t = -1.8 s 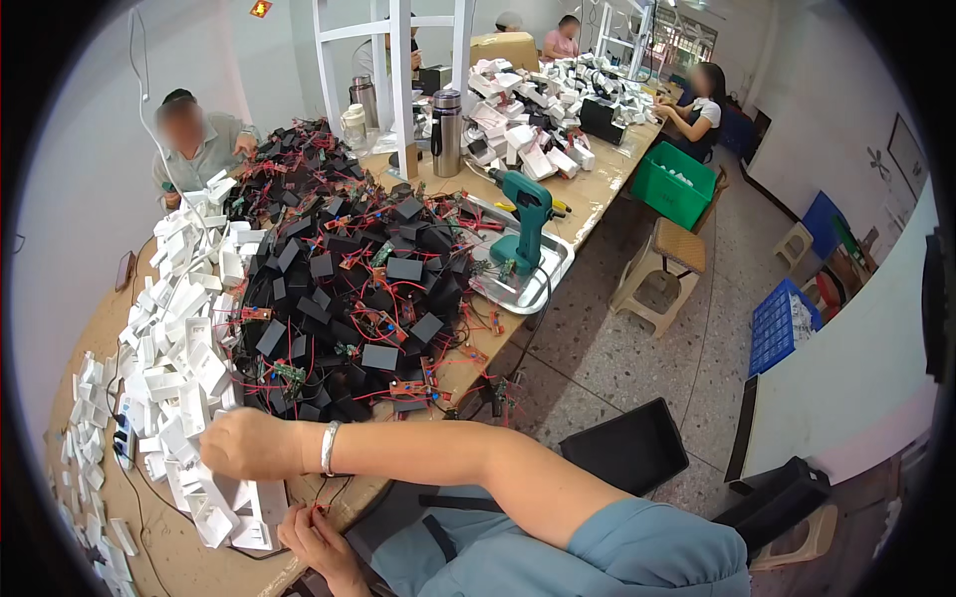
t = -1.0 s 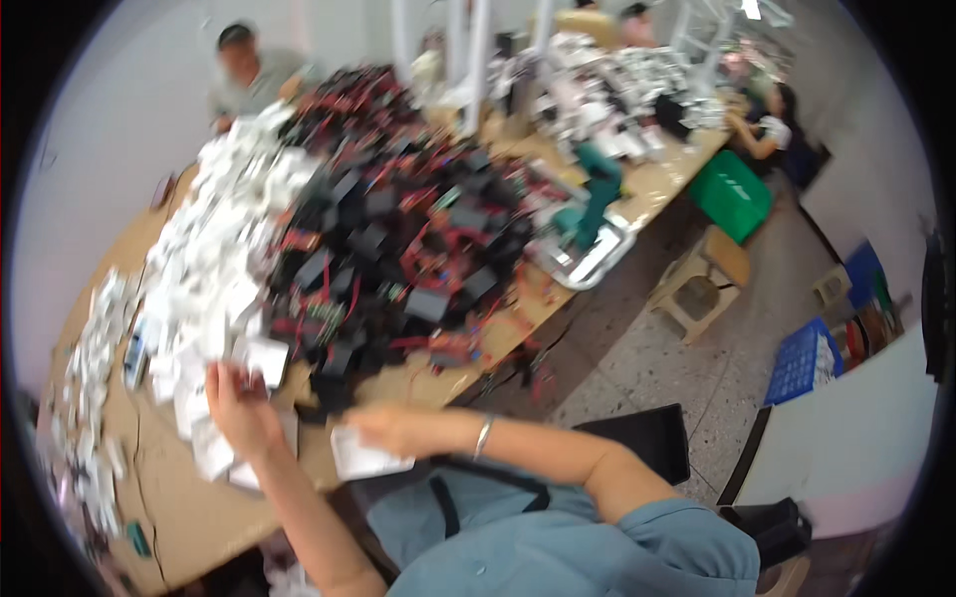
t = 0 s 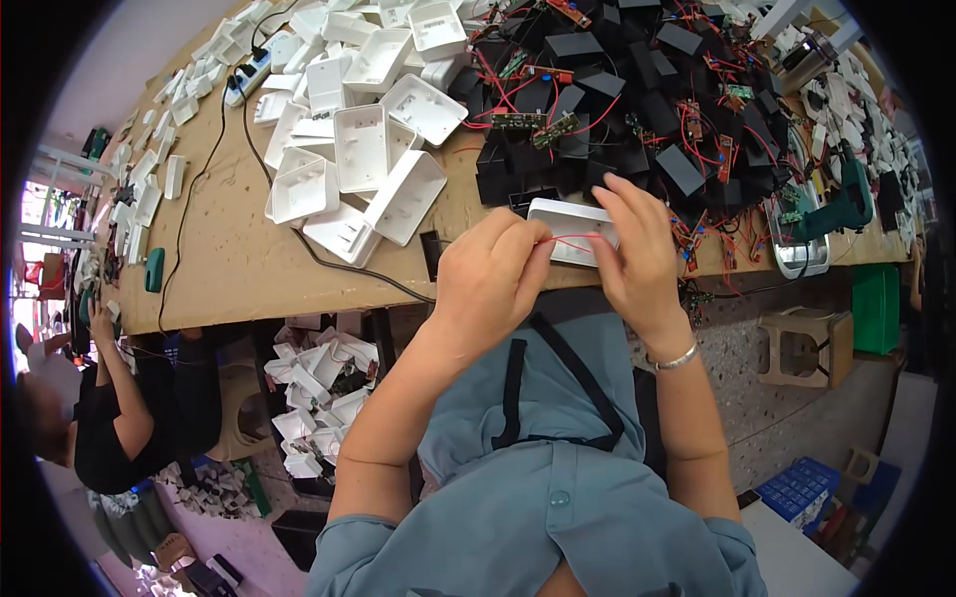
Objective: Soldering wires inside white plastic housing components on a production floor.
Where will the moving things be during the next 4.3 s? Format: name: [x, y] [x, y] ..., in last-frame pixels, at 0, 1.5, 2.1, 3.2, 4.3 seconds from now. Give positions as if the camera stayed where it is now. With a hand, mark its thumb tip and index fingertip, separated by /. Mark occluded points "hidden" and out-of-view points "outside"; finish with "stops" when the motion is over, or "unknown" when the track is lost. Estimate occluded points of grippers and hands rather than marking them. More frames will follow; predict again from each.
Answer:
white plastic housing: [571, 233] [559, 225] [562, 228] [569, 230] [617, 238]
circuit board with black capacitor and red wires: [433, 254] [445, 254] [443, 260] [442, 261] [459, 252]
green circuit board with red wires: [693, 298] [693, 298] [701, 297] [787, 311] [791, 305]
left hand: [545, 248]/[543, 239] [546, 270]/[549, 259] [545, 246]/[544, 232] [549, 245]/[540, 236] [640, 345]/[667, 326]
right hand: [600, 225]/[605, 193] [658, 347]/[668, 340] [681, 305]/[709, 285] [775, 317]/[787, 288] [787, 304]/[786, 279]

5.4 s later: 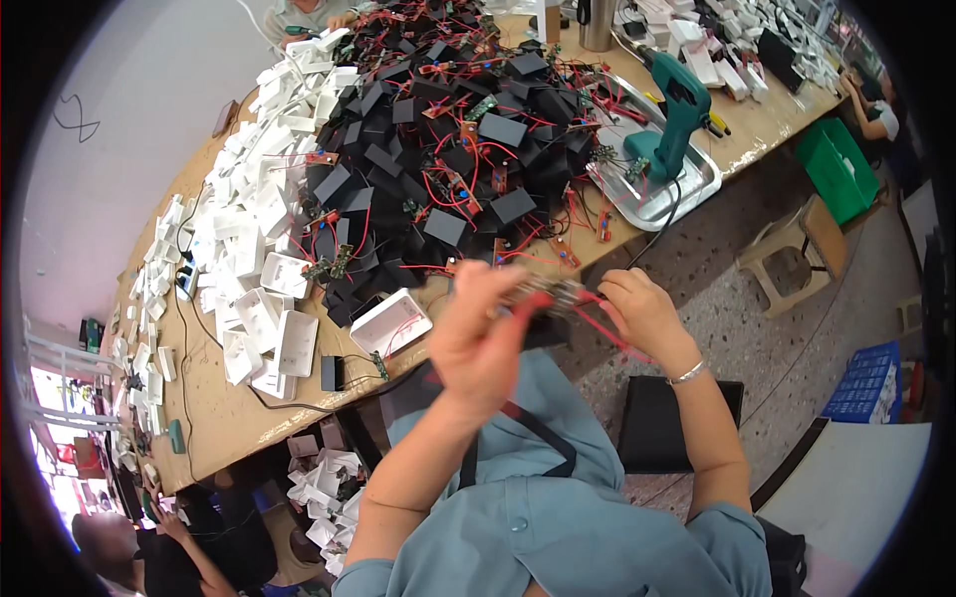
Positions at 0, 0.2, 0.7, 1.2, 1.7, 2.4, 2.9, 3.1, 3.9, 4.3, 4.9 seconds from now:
green circuit board with red wires: [550, 294] [447, 213] [528, 236] [531, 271] [516, 241] [521, 254] hidden hidden hidden hidden hidden
heap of black capacitors with wired boards: [445, 172] [445, 172] [445, 172] [449, 145] [433, 144] [428, 153] [436, 154] [435, 147] [405, 192] stops
left hand: [509, 298]/[517, 276] [426, 229]/[417, 200] [520, 320]/[548, 247] [506, 260]/[521, 227] [499, 228]/[514, 204] [502, 258]/[518, 212] [490, 267]/[523, 221] [489, 262]/[521, 216] [385, 357]/[383, 339] [411, 343]/[407, 342] [412, 346]/[409, 341]
right hand: [610, 307]/[604, 288] [603, 302]/[606, 273] [547, 277]/[585, 202] [534, 236]/[537, 168] [520, 211]/[515, 153] [542, 245]/[555, 184] [523, 233]/[520, 181] [524, 225]/[519, 174] [476, 320]/[468, 300] [451, 323]/[437, 289] [447, 303]/[429, 276]

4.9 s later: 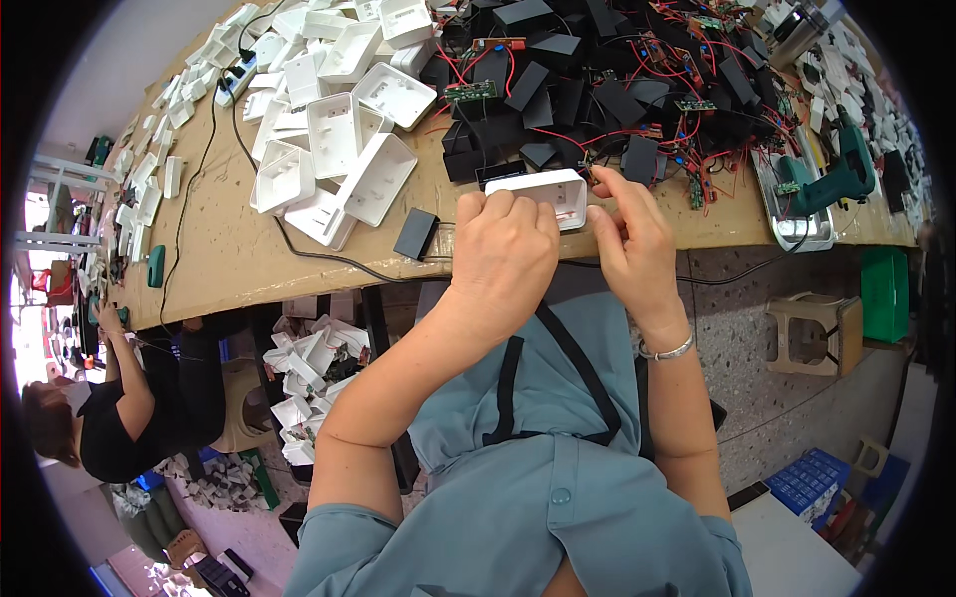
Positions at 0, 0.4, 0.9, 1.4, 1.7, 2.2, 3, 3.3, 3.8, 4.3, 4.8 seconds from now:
white plastic housing: [539, 197] [539, 197] [547, 203] [543, 206] [557, 208] [533, 204] [533, 204] [533, 204] [533, 204] [533, 204] [555, 195]
circuit board with black capacitor and red wires: [418, 234] [416, 235] [418, 237] [415, 236] [439, 233] [431, 240] [429, 240] [425, 238] [417, 232] [420, 238] [411, 241]
left hand: [536, 236]/[535, 229] [529, 246]/[530, 235] [529, 224]/[525, 210] [519, 219]/[511, 198] [544, 228]/[536, 211] [553, 268]/[551, 251] [534, 263]/[539, 252] [551, 269]/[558, 245] [538, 251]/[541, 237] [548, 241]/[551, 230] [534, 233]/[530, 223]
right hand: [599, 207]/[598, 168] [613, 241]/[609, 219] [582, 238]/[582, 219] [585, 242]/[586, 234] [606, 232]/[603, 228] [607, 292]/[600, 276] [581, 256]/[578, 248] [583, 250]/[576, 243] [605, 232]/[606, 210] [597, 222]/[600, 181] [823, 249]/[837, 238]

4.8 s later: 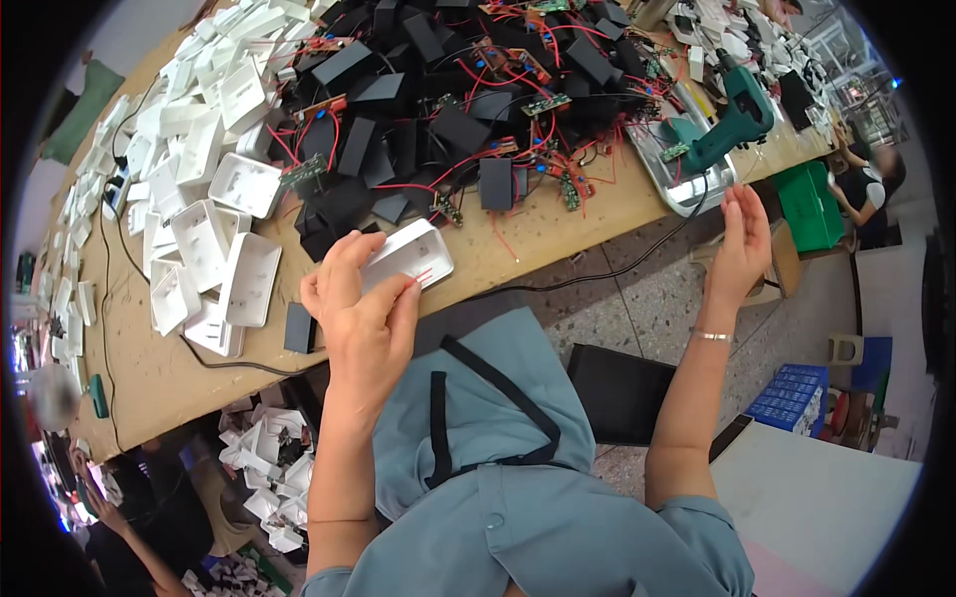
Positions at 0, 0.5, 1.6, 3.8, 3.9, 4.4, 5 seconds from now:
teal soldering gun: [736, 119] [739, 119] [518, 377] [465, 359] [464, 358] [467, 357] [446, 357]
left hand: [408, 291]/[401, 283] [406, 288]/[401, 277] [410, 264]/[403, 264] unknown
right hand: [728, 203]/[742, 185] [720, 121]/[723, 122] [570, 421]/[572, 365] [546, 398]/[564, 346] [546, 398]/[564, 346] [555, 393]/[561, 356] [544, 395]/[558, 353]

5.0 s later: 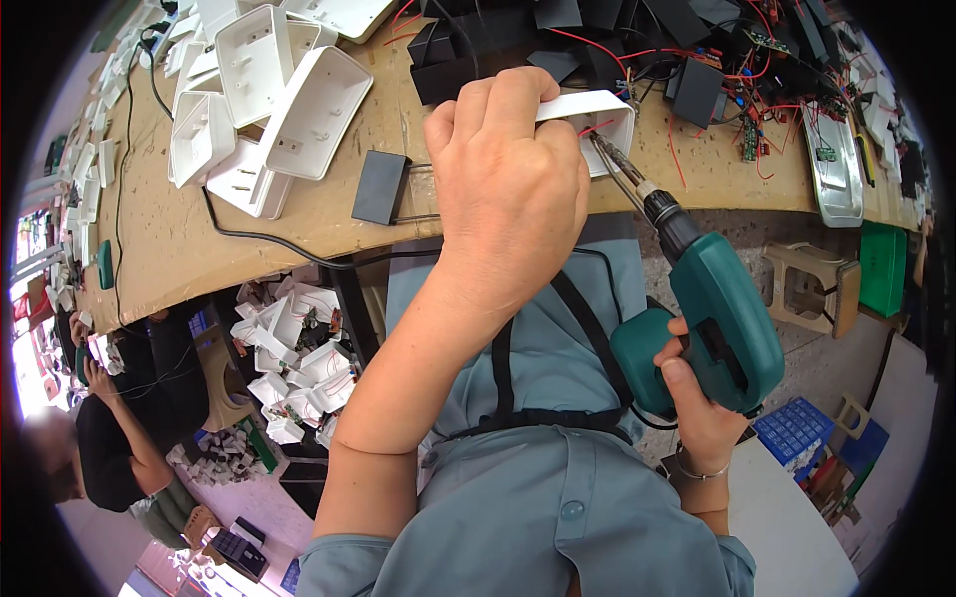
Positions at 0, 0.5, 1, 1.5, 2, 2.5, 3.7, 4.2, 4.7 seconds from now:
teal soldering gun: [715, 321] [718, 327] [714, 321] [714, 323] [716, 331] [721, 340] [762, 353] [732, 348] [724, 316]
right hand: [663, 361]/[694, 317] [665, 364]/[687, 334] [658, 362]/[692, 316] [660, 363]/[693, 318] [664, 368]/[687, 334] [670, 380]/[709, 310] [715, 384]/[755, 303] [682, 382]/[718, 309] [674, 355]/[698, 290]

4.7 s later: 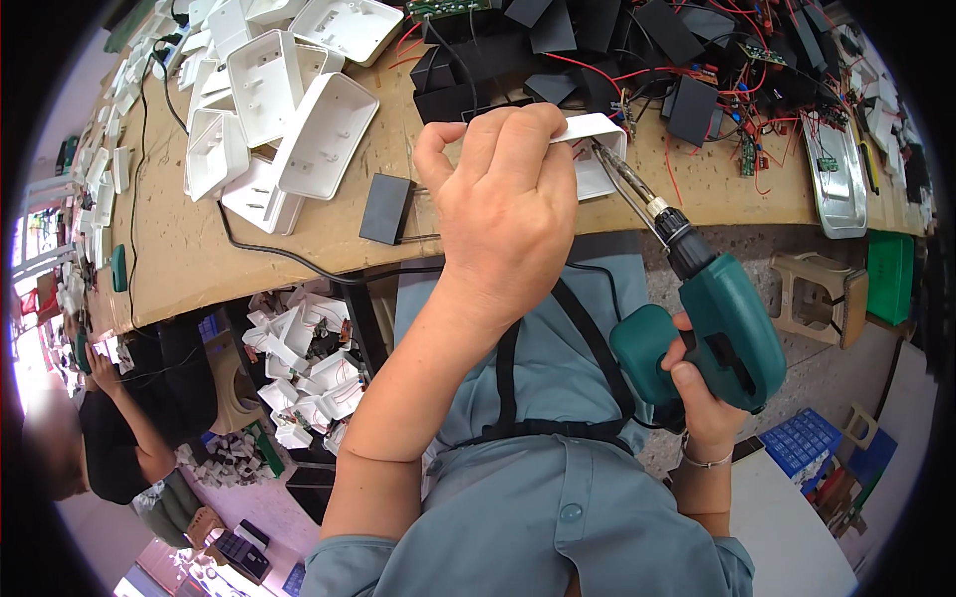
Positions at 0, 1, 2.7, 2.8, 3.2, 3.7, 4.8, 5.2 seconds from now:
white plastic housing: [580, 154] [580, 154] [579, 153] [579, 153] [577, 153] [578, 152] [141, 217] [172, 190]
circuit board with black capacitor and red wires: [388, 209] [387, 209] [388, 209] [388, 209] [387, 209] [390, 206] [225, 285] [169, 290]
teal soldering gun: [720, 331] [715, 333] [713, 337] [714, 340] [731, 358] [736, 361] [778, 319] [762, 331]
right hand: [670, 370]/[695, 305] [667, 362]/[682, 331] [666, 367]/[689, 323] [667, 367]/[690, 326] [676, 394]/[707, 324] [682, 390]/[716, 320] [749, 350]/[782, 283] [729, 359]/[763, 282]

